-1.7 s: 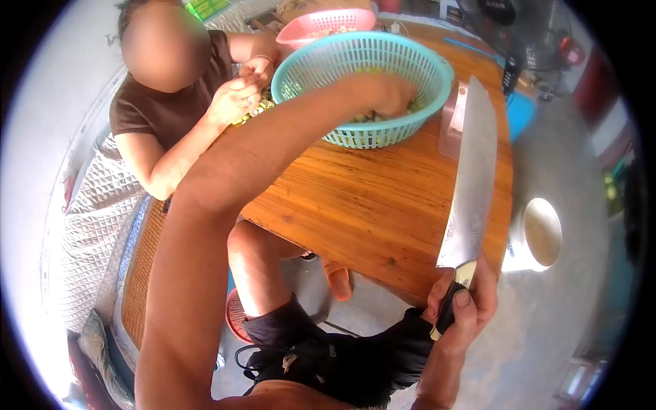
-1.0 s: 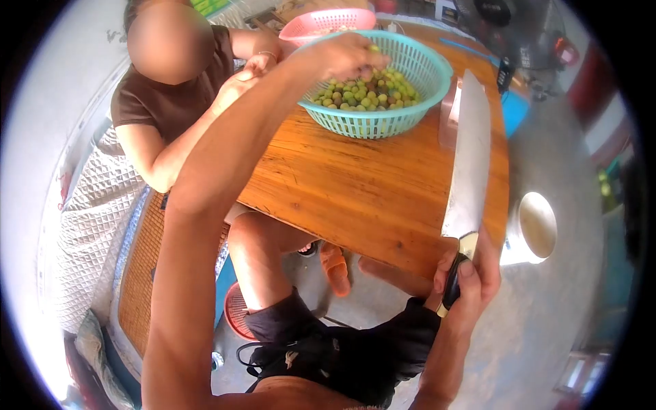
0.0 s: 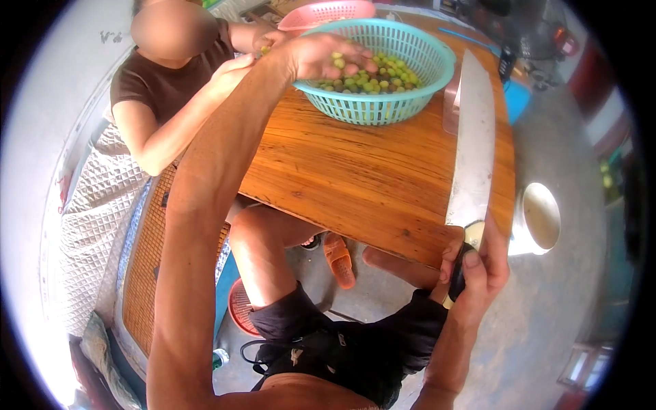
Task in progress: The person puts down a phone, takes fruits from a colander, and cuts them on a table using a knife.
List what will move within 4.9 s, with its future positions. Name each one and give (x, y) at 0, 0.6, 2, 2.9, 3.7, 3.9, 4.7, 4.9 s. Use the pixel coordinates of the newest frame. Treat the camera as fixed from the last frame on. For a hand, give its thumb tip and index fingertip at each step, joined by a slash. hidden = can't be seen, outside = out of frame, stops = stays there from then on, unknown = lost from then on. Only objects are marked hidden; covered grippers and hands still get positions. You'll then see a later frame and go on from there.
large kitchen knife: (472, 179) (470, 175) (417, 188) (381, 176) (370, 186) (362, 180) (358, 178) (357, 178)
small green fruit: (338, 61) (341, 57) (303, 157) hidden (309, 155) (308, 159) (313, 158) (314, 158)
left hand: (367, 49)/(373, 56) (366, 46)/(371, 55) (327, 135)/(339, 137) (316, 144)/(319, 128) (325, 160)/(324, 149) (323, 163)/(321, 152) (329, 162)/(324, 151) (328, 161)/(323, 151)
right hand: (473, 249)/(476, 206) (471, 247)/(478, 207) (429, 255)/(439, 220) (410, 227)/(409, 192) (403, 230)/(398, 197) (395, 228)/(390, 195) (390, 223)/(382, 186) (388, 223)/(379, 188)

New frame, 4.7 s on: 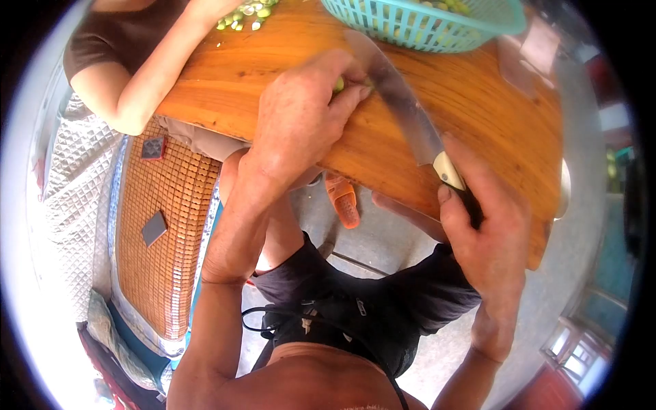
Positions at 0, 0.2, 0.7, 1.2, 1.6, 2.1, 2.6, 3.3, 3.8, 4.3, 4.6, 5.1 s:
large kitchen knife: (413, 120) (412, 120) (409, 120) (393, 102) (380, 83) (373, 70) (371, 65) (370, 63) (390, 81) (404, 87) (398, 83) (412, 99)
left hand: (362, 91)/(355, 75) (361, 89)/(352, 75) (359, 88)/(352, 72) (359, 89)/(355, 75) (358, 89)/(353, 75) (359, 89)/(354, 78) (358, 88)/(355, 76) (361, 88)/(356, 81) (355, 86)/(348, 71) (299, 35)/(287, 32) (328, 45)/(297, 45) (358, 86)/(344, 64)
right hand: (451, 190)/(450, 139) (449, 190)/(448, 143) (445, 192)/(437, 140) (430, 165)/(420, 117) (419, 141)/(411, 94) (409, 127)/(399, 81) (406, 120)/(396, 72) (406, 118)/(395, 72) (425, 148)/(419, 96) (442, 162)/(442, 113) (439, 162)/(439, 117) (450, 174)/(452, 131)

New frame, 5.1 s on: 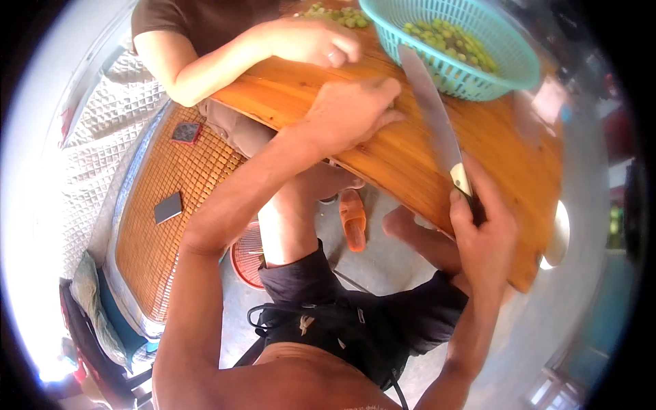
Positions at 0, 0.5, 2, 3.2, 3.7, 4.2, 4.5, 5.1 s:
large kitchen knife: (441, 130) (435, 127) (413, 111) (435, 126) (437, 131) (427, 130) (426, 130) (418, 118)
left hand: (399, 114)/(391, 94) (380, 110)/(388, 98) (388, 104)/(389, 95) (389, 86)/(363, 70) (392, 110)/(395, 97) (391, 110)/(393, 97) (388, 109)/(388, 102) (390, 105)/(390, 96)
right hand: (462, 192)/(467, 158) (458, 186)/(461, 150) (434, 158)/(433, 123) (454, 185)/(458, 149) (455, 185)/(460, 151) (448, 184)/(451, 148) (445, 185)/(447, 148) (437, 166)/(439, 133)

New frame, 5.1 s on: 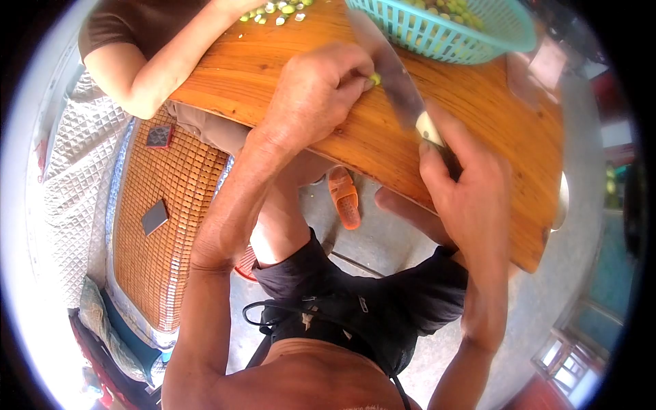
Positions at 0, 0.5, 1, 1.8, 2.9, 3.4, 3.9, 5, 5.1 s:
large kitchen knife: (403, 90) (394, 76) (390, 70) (446, 117) (395, 122) (387, 119) (383, 115) (399, 115) (428, 128)
small yellow-green fruit: hidden hidden hidden hidden (349, 96) (353, 97) (355, 101) (358, 91) (351, 73)
left hand: (367, 78)/(367, 68) (366, 80)/(367, 69) (367, 81)/(365, 70) (392, 77)/(385, 57) (340, 100)/(337, 90) (342, 98)/(342, 90) (347, 101)/(349, 93) (347, 94)/(345, 85) (346, 76)/(340, 67)
right hand: (430, 145)/(429, 107) (420, 124)/(417, 84) (417, 122)/(417, 82) (468, 180)/(473, 142) (430, 181)/(427, 141) (421, 180)/(418, 137) (417, 177)/(414, 131) (431, 180)/(432, 137) (454, 198)/(462, 158)

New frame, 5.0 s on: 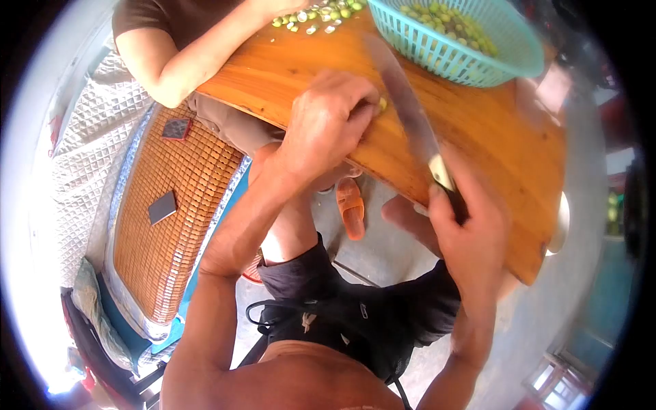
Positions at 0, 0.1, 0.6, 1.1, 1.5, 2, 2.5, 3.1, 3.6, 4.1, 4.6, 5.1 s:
large kitchen knife: (417, 127) (442, 141) (477, 176) (490, 171) (499, 167) (506, 166) (504, 165) (524, 169) (534, 170) (495, 169) (459, 161) (442, 146)
small yellow-green fruit: (381, 104) (376, 87) hidden hidden hidden hidden hidden hidden hidden hidden hidden hidden
small brown fruit: hidden hidden hidden hidden hidden hidden hidden hidden hidden (430, 87) (405, 119) (405, 117)
left hand: (371, 105)/(370, 96) (370, 88)/(366, 80) outside (440, 30)/(420, 22) (446, 8)/(438, 12) outside outside outside outside (429, 90)/(439, 81) (400, 120)/(404, 107) (397, 118)/(399, 106)
right hand: (442, 188)/(445, 149) (461, 207)/(470, 170) (491, 245)/(507, 211) (492, 260)/(514, 223) (498, 253)/(520, 218) (503, 250)/(528, 215) (502, 248)/(525, 215) (510, 251)/(527, 221) (524, 251)/(534, 216) (496, 240)/(514, 208) (478, 218)/(484, 181) (462, 204)/(468, 169)

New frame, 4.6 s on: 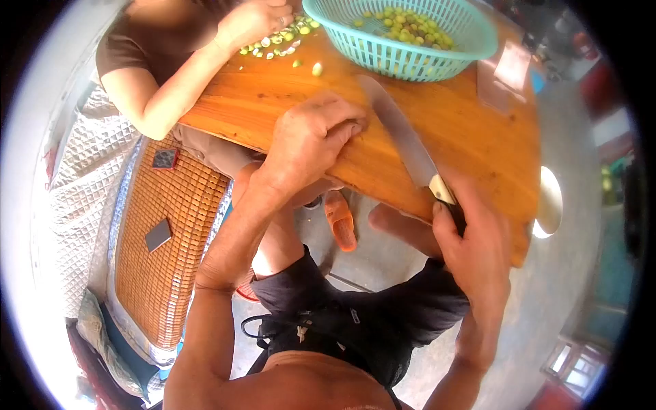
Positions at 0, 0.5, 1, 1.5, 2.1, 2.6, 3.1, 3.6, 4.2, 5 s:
large kitchen knife: (415, 154) (395, 142) (391, 146) (386, 145) (375, 129) (370, 118) (390, 133) (407, 134) (409, 137) (381, 141)
small brown fruit: (362, 124) (362, 122) (361, 124) (360, 125) (361, 125) (360, 125) (348, 105) hidden hidden hidden
left hand: (357, 126)/(359, 113) (354, 124)/(354, 113) (356, 124)/(353, 115) (356, 125)/(355, 116) (356, 125)/(354, 117) (355, 124)/(353, 116) (347, 106)/(338, 100) (357, 95)/(350, 82) (325, 131)/(328, 110) (330, 131)/(335, 116)
right hand: (443, 206)/(443, 169) (424, 194)/(424, 160) (421, 199)/(413, 154) (415, 196)/(407, 150) (403, 178)/(395, 134) (398, 168)/(391, 125) (422, 196)/(419, 148) (430, 198)/(430, 157) (434, 196)/(438, 158) (411, 192)/(407, 152)

